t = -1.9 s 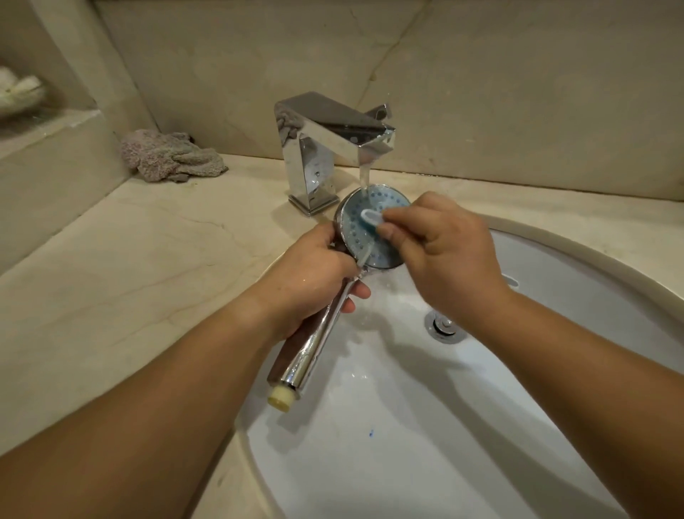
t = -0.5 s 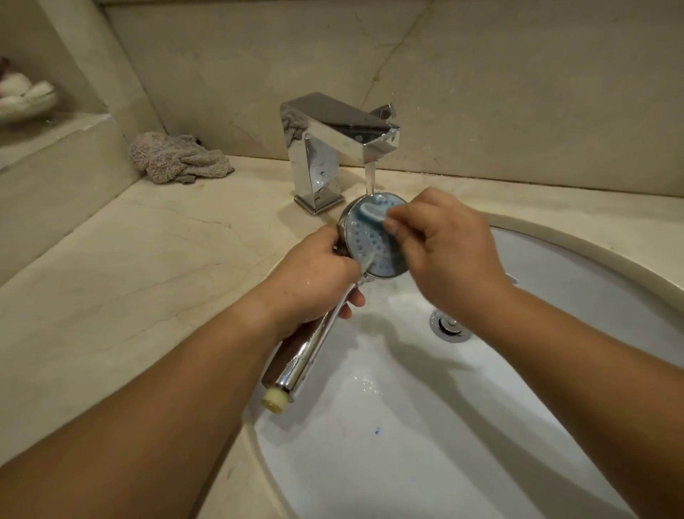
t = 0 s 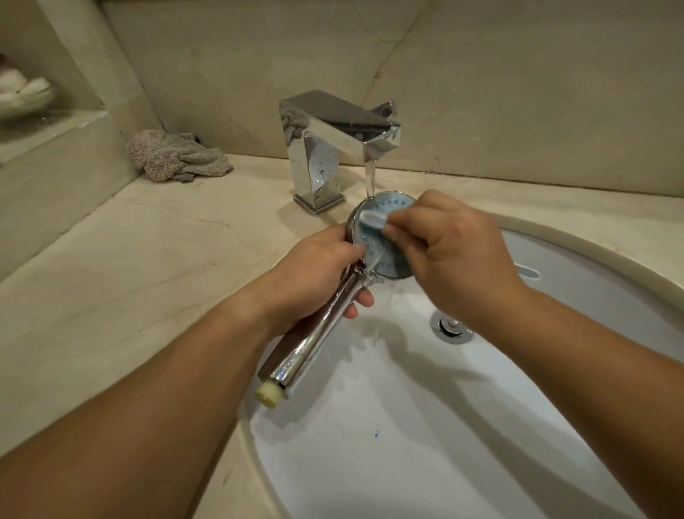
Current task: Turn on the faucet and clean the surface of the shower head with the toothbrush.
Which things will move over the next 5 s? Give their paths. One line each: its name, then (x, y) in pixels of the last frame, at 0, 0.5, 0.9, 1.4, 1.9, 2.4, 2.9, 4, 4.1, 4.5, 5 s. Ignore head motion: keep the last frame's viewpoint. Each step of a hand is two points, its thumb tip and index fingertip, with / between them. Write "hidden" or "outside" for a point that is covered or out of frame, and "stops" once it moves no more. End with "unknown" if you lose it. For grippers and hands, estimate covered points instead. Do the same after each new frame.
white and blue toothbrush: (376, 220) (368, 230) (367, 231) (386, 210) (393, 197) (380, 200) (386, 209) (388, 196) (366, 214) (379, 205) (362, 230)
left hand: (357, 245)/(375, 249) (360, 239)/(373, 239) (361, 234)/(369, 220) (361, 236)/(368, 227) (365, 236)/(368, 223) (364, 231)/(371, 207) (358, 229)/(364, 210) (362, 230)/(367, 207) (366, 229)/(371, 208) (363, 220)/(373, 210) (358, 226)/(378, 213)
right hand: (390, 223)/(388, 228) (388, 227)/(389, 231) (389, 225)/(389, 230) (392, 213)/(393, 213) (387, 195)/(410, 225) (373, 196)/(403, 227) (384, 201)/(405, 240) (387, 188)/(409, 241) (377, 198)/(403, 250) (382, 191)/(417, 251) (367, 214)/(403, 262)

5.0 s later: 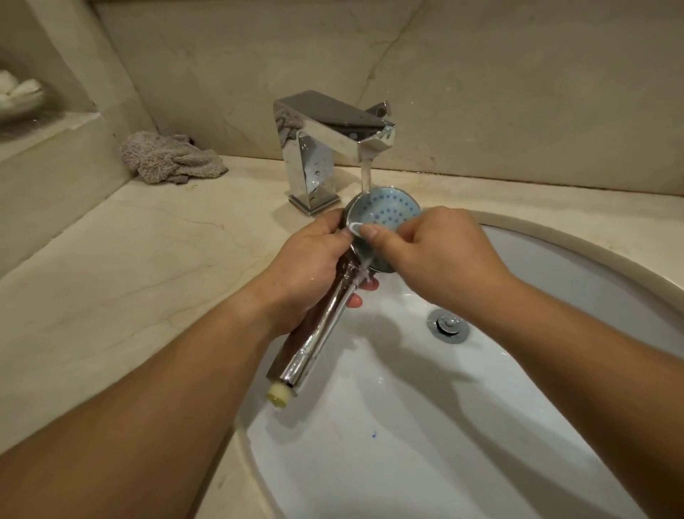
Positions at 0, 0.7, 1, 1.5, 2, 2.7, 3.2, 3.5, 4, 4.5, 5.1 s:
chrome shower head with blue face: (346, 281) (343, 277) (342, 271) (339, 269) (339, 270) (339, 274) (339, 277) (337, 274) (344, 281) stops
white and blue toothbrush: (357, 229) (361, 243) (383, 232) (394, 226) (391, 237) (391, 239) (391, 239) (403, 206) (416, 199) (396, 193) (377, 193)
left hand: (353, 226)/(373, 213) (342, 216)/(360, 210) (336, 209)/(354, 209) (328, 207)/(347, 208) (329, 205)/(348, 206) (329, 207)/(346, 208) (333, 207)/(349, 211) (329, 208)/(346, 213) (344, 212)/(356, 213) stops
right hand: (362, 213)/(399, 261) (370, 229)/(417, 272) (385, 231)/(431, 278) (396, 224)/(442, 273) (395, 227)/(443, 273) (401, 224)/(443, 272) (404, 222)/(443, 270) (409, 204)/(440, 257) (427, 200)/(449, 233) (408, 192)/(434, 225) (397, 192)/(424, 225)

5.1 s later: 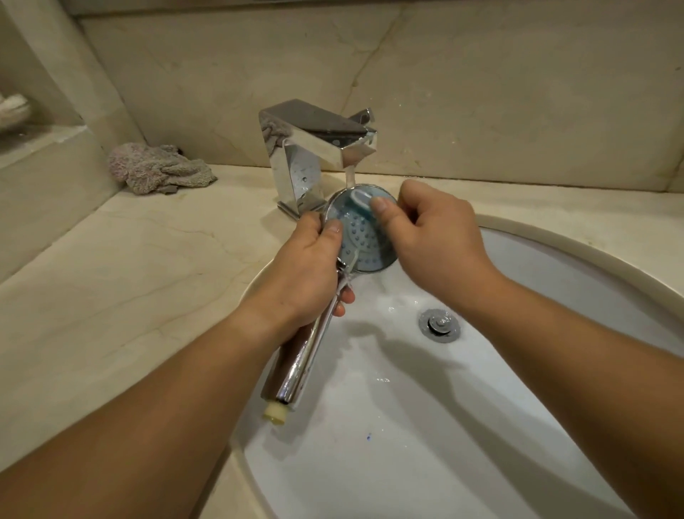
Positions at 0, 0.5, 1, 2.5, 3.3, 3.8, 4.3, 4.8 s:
chrome shower head with blue face: (338, 287) (339, 286) (332, 281) (328, 276) (332, 282) (341, 284) stops
white and blue toothbrush: (363, 198) (353, 202) (356, 216) (380, 218) (387, 217) (371, 201) (349, 234) (355, 238)
left hand: (335, 219)/(346, 218) (338, 217)/(347, 216) (323, 212)/(341, 222) (315, 208)/(335, 225) (323, 210)/(341, 225) (341, 223)/(353, 220) (357, 247)/(363, 225) (355, 249)/(366, 223)
right hand: (382, 196)/(410, 228) (372, 196)/(400, 228) (373, 210)/(404, 239) (390, 220)/(421, 245) (400, 213)/(433, 240) (387, 194)/(413, 225) (365, 219)/(398, 241) (372, 227)/(409, 245)

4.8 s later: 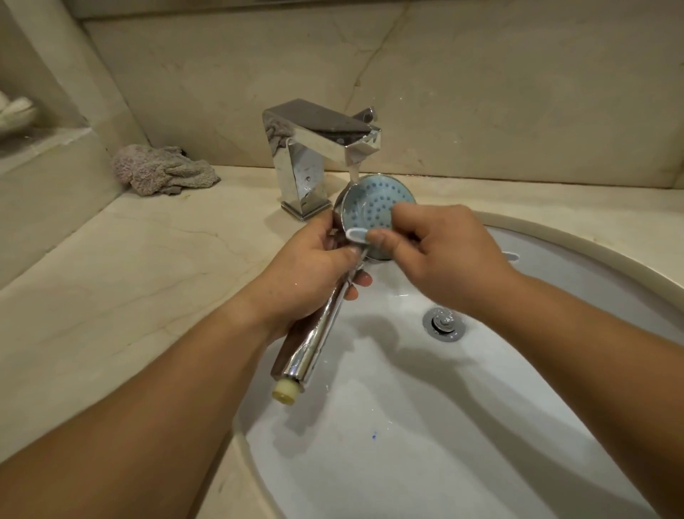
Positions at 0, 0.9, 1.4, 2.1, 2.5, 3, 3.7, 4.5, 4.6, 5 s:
white and blue toothbrush: (358, 235) (371, 197) (369, 200) (386, 197) (363, 236) (384, 224) (369, 201) (357, 205) (348, 203) (350, 221)
left hand: (359, 247)/(369, 221) (361, 229)/(370, 223) (355, 225)/(364, 221) (337, 216)/(351, 217) (330, 212)/(350, 225) (331, 213)/(348, 224) (337, 234)/(348, 220) (342, 225)/(354, 219) (342, 224)/(355, 217) (345, 239)/(354, 218)
right hand: (376, 224)/(413, 243) (385, 189)/(414, 216) (382, 189)/(412, 217) (398, 197)/(432, 229) (380, 226)/(414, 251) (403, 218)/(433, 243) (380, 203)/(402, 234) (367, 203)/(391, 233) (361, 199)/(384, 228) (363, 211)/(400, 239)

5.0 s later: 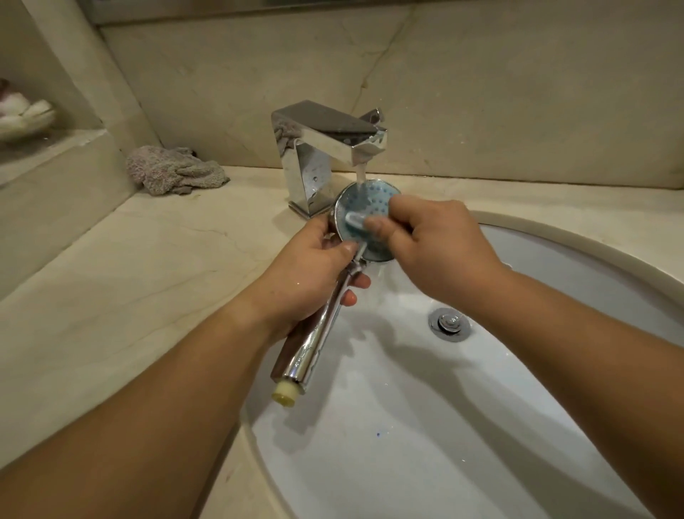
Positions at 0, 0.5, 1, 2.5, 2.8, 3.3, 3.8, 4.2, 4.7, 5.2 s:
chrome shower head with blue face: (345, 277) (349, 277) (352, 282) (333, 266) (332, 264) (340, 272) (344, 276) (347, 279) stops
white and blue toothbrush: (357, 220) (367, 208) (378, 194) (371, 225) (389, 210) (404, 190) (396, 184) (375, 188) (368, 196) (382, 179)
left hand: (352, 238)/(361, 217) (361, 243)/(368, 221) (361, 248)/(367, 227) (342, 232)/(349, 220) (339, 231)/(348, 221) (345, 237)/(353, 222) (351, 235)/(356, 219) (358, 241)/(359, 223) stops
right hand: (370, 211)/(406, 238) (373, 208)/(406, 230) (384, 189)/(408, 214) (387, 226)/(416, 256) (399, 215)/(425, 246) (418, 189)/(443, 226) (410, 185)/(429, 221) (385, 187)/(410, 218) (380, 196)/(407, 223) (392, 181)/(409, 211)

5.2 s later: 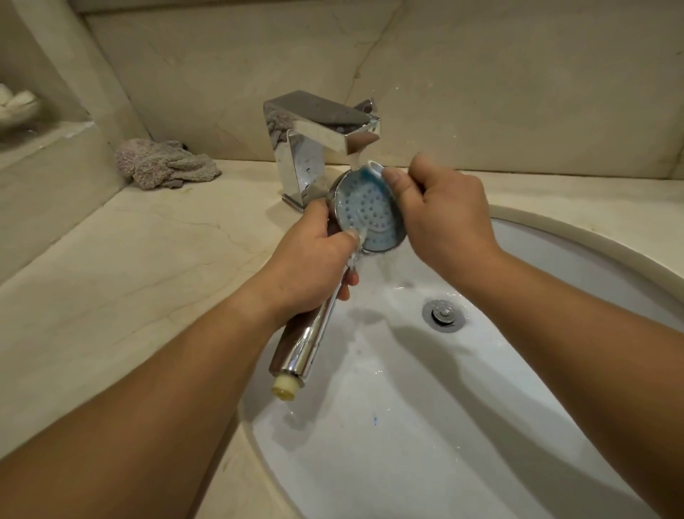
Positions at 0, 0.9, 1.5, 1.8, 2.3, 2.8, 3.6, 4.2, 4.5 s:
chrome shower head with blue face: (345, 269) (336, 270) (329, 257) (327, 253) (341, 266) (338, 263) (341, 266) (331, 259) (332, 258)
white and blue toothbrush: (376, 169) (382, 169) (368, 209) (385, 198) (378, 173) (346, 209) (361, 183) (360, 196) (357, 192)
left hand: (355, 229)/(354, 210) (342, 234)/(347, 214) (332, 221)/(340, 209) (328, 219)/(336, 208) (352, 231)/(353, 211) (350, 226)/(354, 209) (352, 229)/(355, 207) (335, 223)/(345, 211) (337, 220)/(345, 209)
right hand: (385, 171)/(403, 201) (395, 170)/(415, 208) (384, 210)/(404, 244) (393, 207)/(416, 242) (391, 167)/(410, 201) (361, 203)/(390, 229) (369, 185)/(389, 212) (375, 196)/(397, 226) (366, 191)/(386, 221)

